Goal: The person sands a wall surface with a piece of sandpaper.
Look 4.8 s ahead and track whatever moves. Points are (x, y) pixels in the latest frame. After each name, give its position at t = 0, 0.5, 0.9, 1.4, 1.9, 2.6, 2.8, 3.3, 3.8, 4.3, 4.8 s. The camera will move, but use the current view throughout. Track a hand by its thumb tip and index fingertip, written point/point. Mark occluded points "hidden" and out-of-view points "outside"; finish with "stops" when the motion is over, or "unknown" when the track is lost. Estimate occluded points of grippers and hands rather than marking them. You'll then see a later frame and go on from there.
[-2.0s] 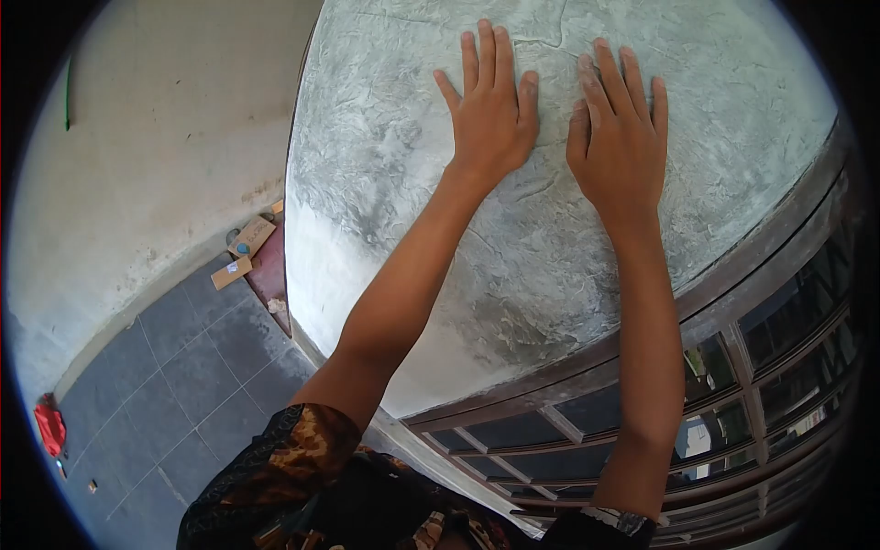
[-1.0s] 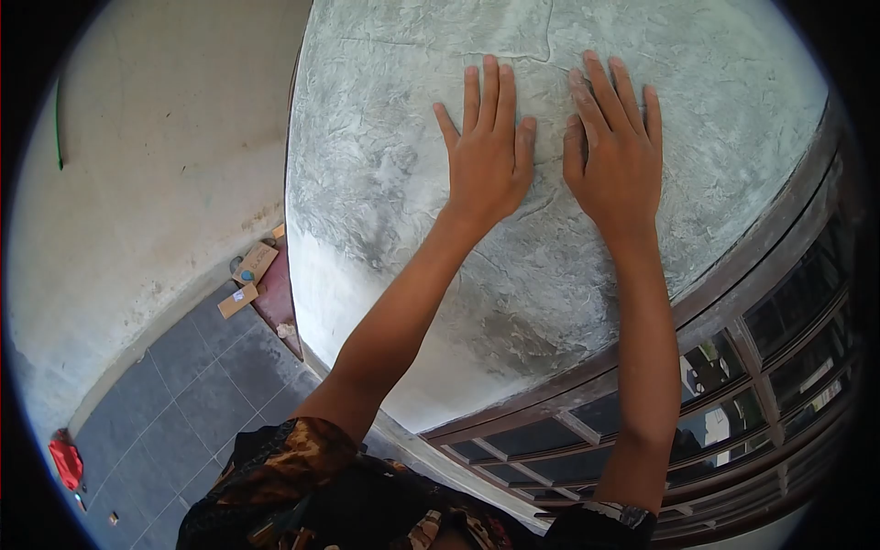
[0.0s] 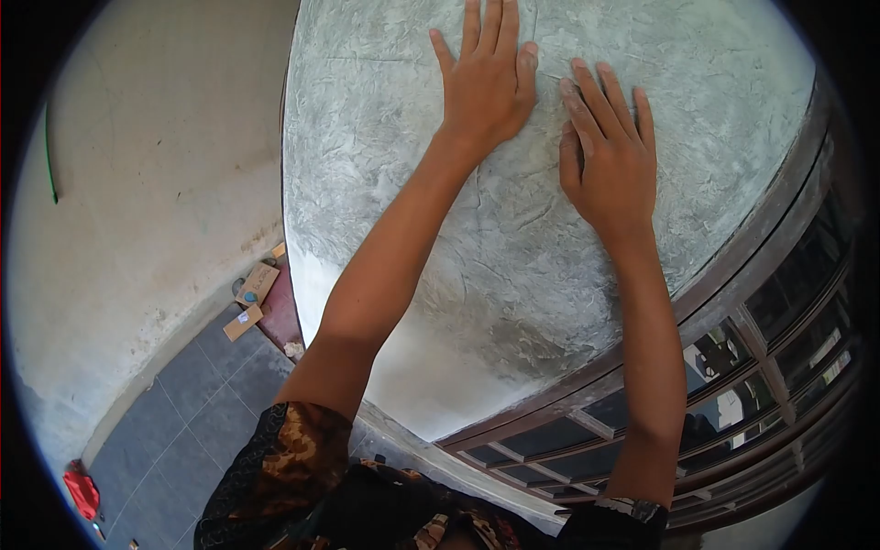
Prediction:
pale grey-green piece of sandpaper: hidden hidden hidden hidden hidden hidden hidden hidden (537, 68) (505, 21) (468, 41)
left hand: (524, 57)/(502, 6) (527, 61)/(510, 8) (523, 66)/(508, 15) (507, 97)/(502, 43) unknown

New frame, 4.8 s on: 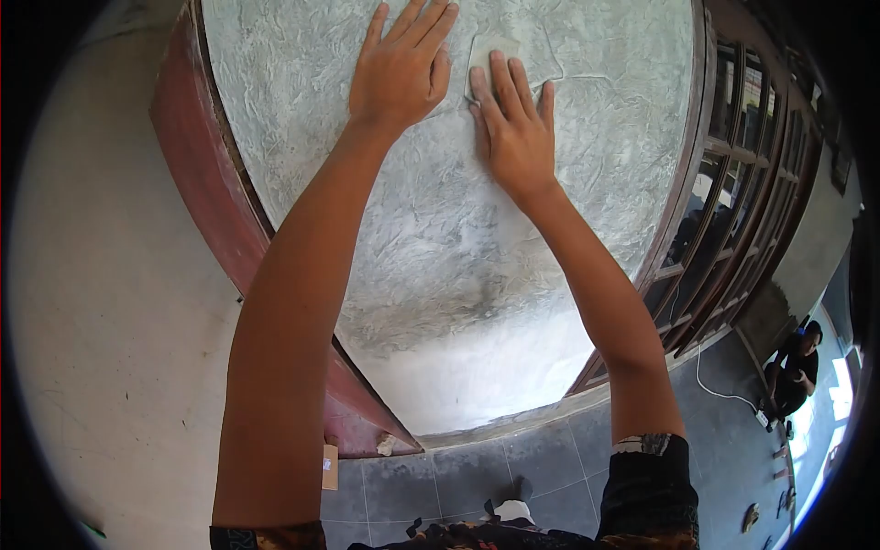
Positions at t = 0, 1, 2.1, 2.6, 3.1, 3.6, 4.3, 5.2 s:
pale grey-green piece of sandpaper: (494, 69) (483, 93) (488, 74) (475, 101) (507, 28) (481, 98) (478, 26) (477, 113)
left hand: (437, 49)/(446, 5) (440, 48)/(461, 8) (441, 63)/(459, 19) (436, 64)/(456, 22) (433, 64)/(454, 22) (432, 64)/(452, 21) (428, 63)/(443, 18) (427, 61)/(441, 18)
right hand: (477, 102)/(478, 66) (458, 127)/(458, 93) (467, 116)/(465, 81) (466, 126)/(458, 92) (479, 78)/(476, 42) (466, 138)/(457, 102) (465, 75)/(455, 42) (464, 147)/(454, 113)

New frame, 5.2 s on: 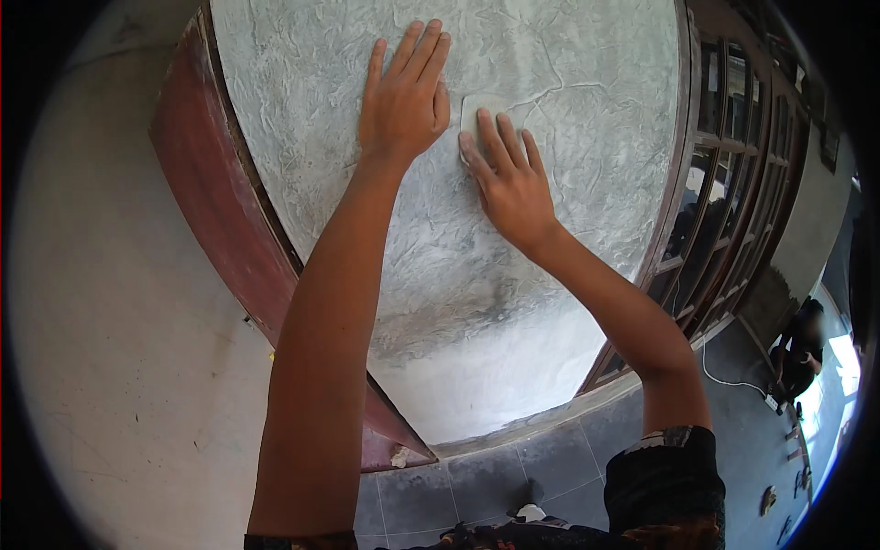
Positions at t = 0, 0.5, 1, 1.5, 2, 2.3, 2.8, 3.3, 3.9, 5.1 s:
pale grey-green piece of sandpaper: (484, 125) (484, 123) (484, 50) (489, 38) (475, 99) (483, 40) (471, 110) (471, 103) (483, 89) (465, 124)
left hand: (436, 77)/(449, 36) (436, 77)/(448, 34) (435, 78)/(448, 35) (435, 78)/(447, 36) (434, 78)/(447, 37) (434, 79)/(446, 36) (433, 80)/(444, 37) (432, 75)/(441, 33) (430, 79)/(441, 34) (430, 94)/(440, 47)
right hand: (473, 157)/(463, 125) (476, 151)/(464, 119) (474, 102)/(462, 69) (474, 83)/(465, 51) (469, 139)/(455, 108) (470, 83)/(461, 50) (460, 150)/(450, 118) (464, 129)/(454, 99) (475, 134)/(465, 102) (463, 154)/(445, 123)

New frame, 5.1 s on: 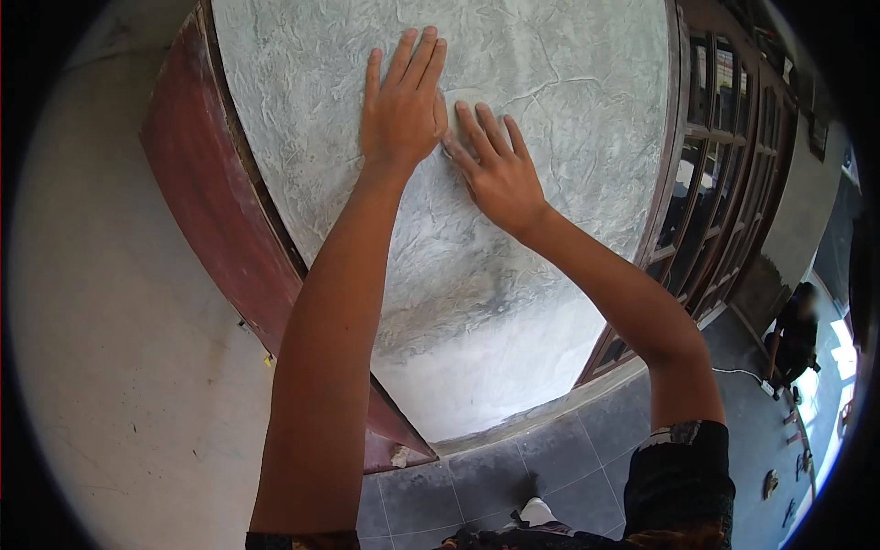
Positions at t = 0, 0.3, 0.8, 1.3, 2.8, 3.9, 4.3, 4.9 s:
pale grey-green piece of sandpaper: (466, 118) (471, 88) (472, 116) (472, 76) (484, 43) (467, 72) (461, 122) (488, 35)
right hand: (464, 147)/(447, 117) (466, 127)/(451, 97) (472, 152)/(455, 122) (475, 113)/(462, 81) (475, 94)/(463, 67) (467, 120)/(454, 90) (467, 152)/(451, 128) (479, 82)/(467, 51)

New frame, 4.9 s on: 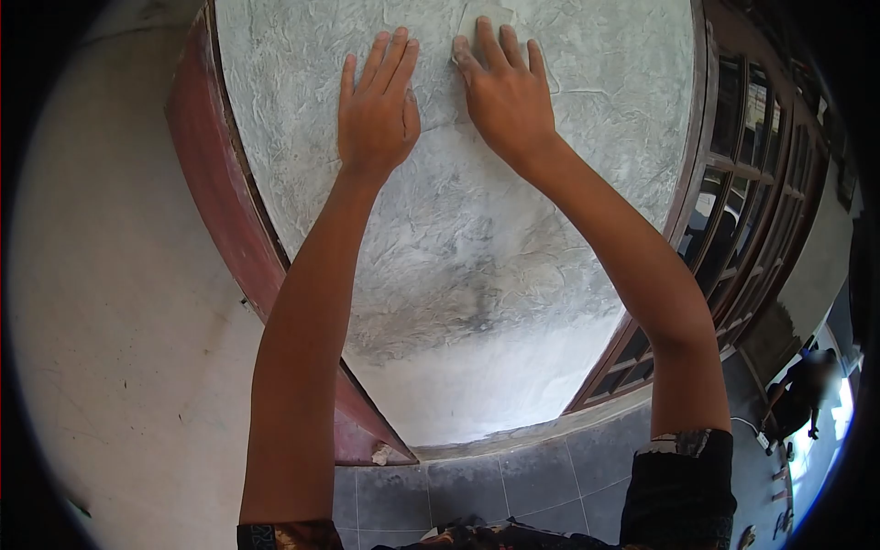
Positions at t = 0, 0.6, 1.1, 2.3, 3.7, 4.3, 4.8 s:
pale grey-green piece of sandpaper: (480, 37) (449, 69) (463, 60) (460, 124) (455, 126) (439, 35) (428, 58)
right hand: (468, 88)/(456, 55) (458, 105)/(442, 77) (467, 110)/(451, 78) (461, 143)/(443, 117) (460, 143)/(440, 116) (437, 85)/(421, 52) (431, 110)/(413, 78)

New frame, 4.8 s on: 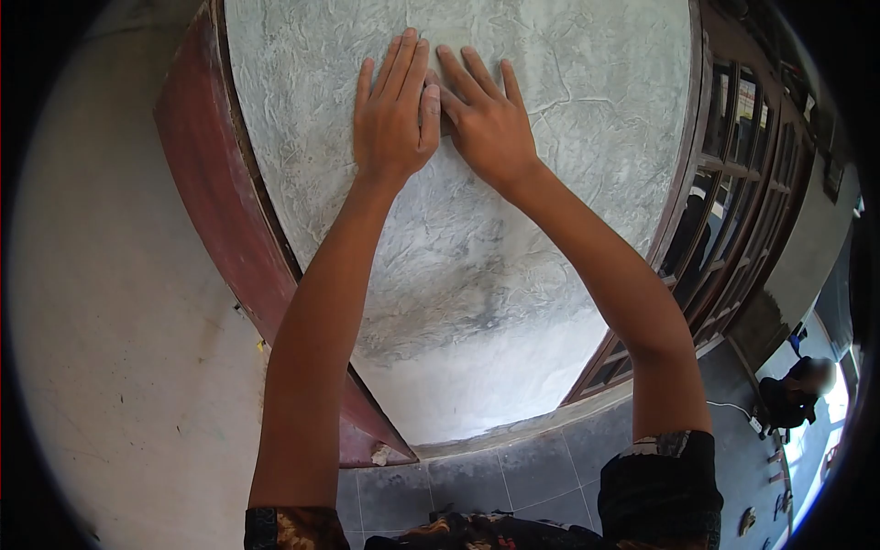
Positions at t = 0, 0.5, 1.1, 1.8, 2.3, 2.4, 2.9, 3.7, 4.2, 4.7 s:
pale grey-green piece of sandpaper: (448, 63) (455, 140) (462, 53) (459, 45) (456, 140) (450, 113) (455, 35) (449, 86) (427, 66) (444, 112)
right hand: (449, 116)/(433, 83) (453, 166)/(432, 139) (457, 109)/(443, 78) (451, 94)/(437, 65) (457, 165)/(436, 138) (454, 142)/(433, 114) (445, 89)/(431, 60) (449, 139)/(430, 111) (446, 89)/(422, 51) (486, 90)/(470, 52)

